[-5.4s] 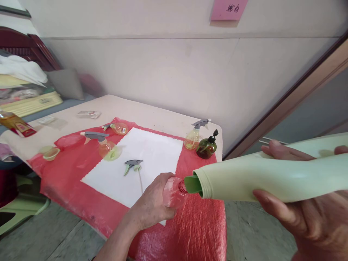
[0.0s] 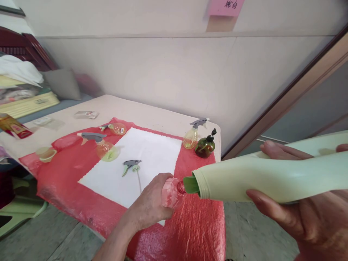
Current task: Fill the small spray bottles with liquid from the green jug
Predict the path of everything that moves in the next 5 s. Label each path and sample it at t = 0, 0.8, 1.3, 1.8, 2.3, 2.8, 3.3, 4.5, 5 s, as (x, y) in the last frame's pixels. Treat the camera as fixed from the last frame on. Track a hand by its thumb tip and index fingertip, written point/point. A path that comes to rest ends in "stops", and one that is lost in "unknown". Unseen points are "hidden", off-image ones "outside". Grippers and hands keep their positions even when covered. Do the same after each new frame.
pink translucent bottle: (172, 193) (171, 192) (156, 181) (98, 158) (88, 158) (96, 157) (160, 169) (174, 189) (173, 180)
gray spray head with green trigger: (132, 165) (132, 165) (132, 165) (132, 165) (132, 165) (136, 169) (239, 139) (189, 167) (188, 160)
left hand: (169, 208)/(174, 179) (170, 209)/(174, 179) (152, 193)/(157, 162) (100, 156)/(91, 149) (90, 156)/(80, 150) (100, 157)/(91, 149) (160, 182)/(156, 158) (176, 202)/(180, 174) (170, 194)/(169, 167)

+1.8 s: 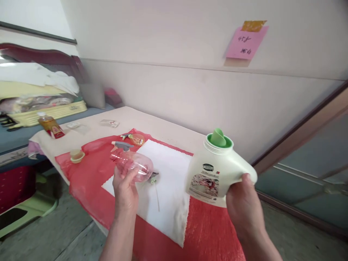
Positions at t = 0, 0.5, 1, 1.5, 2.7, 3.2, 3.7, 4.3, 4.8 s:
pink translucent bottle: (135, 166) (131, 165) (136, 165) (182, 185) (199, 206) (195, 197) stops
gray spray head with green trigger: (154, 177) (154, 177) (158, 181) (270, 169) (217, 187) (214, 180) (218, 184) stops
left hand: (138, 165)/(129, 158) (130, 164)/(120, 157) (136, 165)/(127, 157) (183, 197)/(178, 172) (203, 220)/(205, 193) (193, 211)/(192, 184) (199, 211)/(195, 185) (201, 213)/(194, 185) (204, 211)/(196, 186)

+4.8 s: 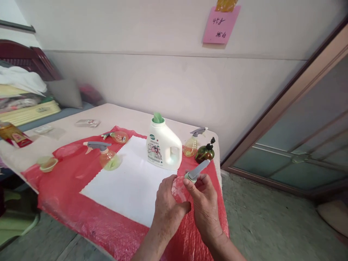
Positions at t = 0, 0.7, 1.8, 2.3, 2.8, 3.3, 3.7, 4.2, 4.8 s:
pink translucent bottle: (181, 189) (179, 191) (174, 190) (176, 189) (192, 160) (187, 157) stops
gray spray head with green trigger: (196, 172) (197, 170) (192, 168) (194, 169) (206, 144) (197, 144) stops
yellow translucent bottle: (110, 159) (110, 159) (110, 159) (110, 159) (110, 159) (110, 159) (110, 159) (139, 167) (178, 188)
gray spray head with peach trigger: (98, 146) (98, 146) (98, 146) (98, 146) (98, 146) (98, 146) (98, 146) (151, 149) (192, 165)
left hand: (186, 200)/(178, 177) (187, 201)/(176, 176) (185, 194)/(176, 176) (187, 193)/(173, 174) (169, 179)/(161, 170) (144, 172)/(142, 165) (117, 176)/(107, 169) (137, 181)/(131, 167) (182, 193)/(173, 172)
right hand: (187, 179)/(192, 179) (188, 179)/(190, 178) (188, 177)/(186, 175) (186, 176)/(187, 171) (197, 150)/(198, 147) (173, 164)/(177, 157) (102, 152)/(103, 141) (145, 153)/(150, 153) (183, 173)/(186, 165)

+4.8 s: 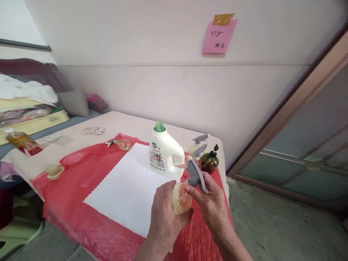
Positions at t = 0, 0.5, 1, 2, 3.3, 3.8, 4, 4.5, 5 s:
pale green detergent jug: (165, 153) (165, 153) (165, 153) (165, 153) (164, 158) (193, 164) (211, 168) (296, 187) (285, 182)
yellow translucent bottle: (181, 199) (184, 204) (194, 236) (183, 237) (169, 215) (163, 215) (170, 203) (178, 202) (178, 205)
gray spray head with peach trigger: (194, 175) (196, 177) (193, 180) (180, 185) (133, 168) stops
left hand: (185, 205)/(175, 182) (196, 216)/(185, 188) (197, 231)/(204, 210) outside/(184, 239) (137, 235)/(164, 198) (144, 229)/(162, 193) (172, 215)/(168, 187) (191, 223)/(181, 189) (189, 223)/(183, 191)
right hand: (185, 184)/(188, 175) (192, 188)/(193, 179) (204, 194)/(201, 181) (169, 190)/(179, 178) (171, 153)/(173, 151) unknown

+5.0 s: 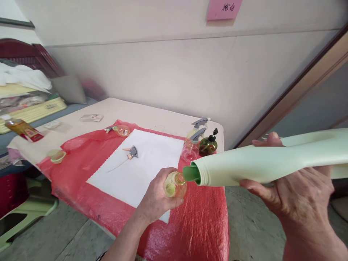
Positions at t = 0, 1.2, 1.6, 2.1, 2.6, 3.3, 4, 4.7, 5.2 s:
pale green detergent jug: (283, 158) (273, 159) (272, 158) (273, 158) (274, 158) stops
right hand: (240, 181)/(266, 139) (233, 190)/(260, 139) (232, 189)/(261, 138) (231, 185)/(262, 138) (228, 183)/(260, 140) (230, 182)/(263, 138) (230, 181)/(259, 140) (229, 182)/(258, 141) (229, 179)/(256, 143)

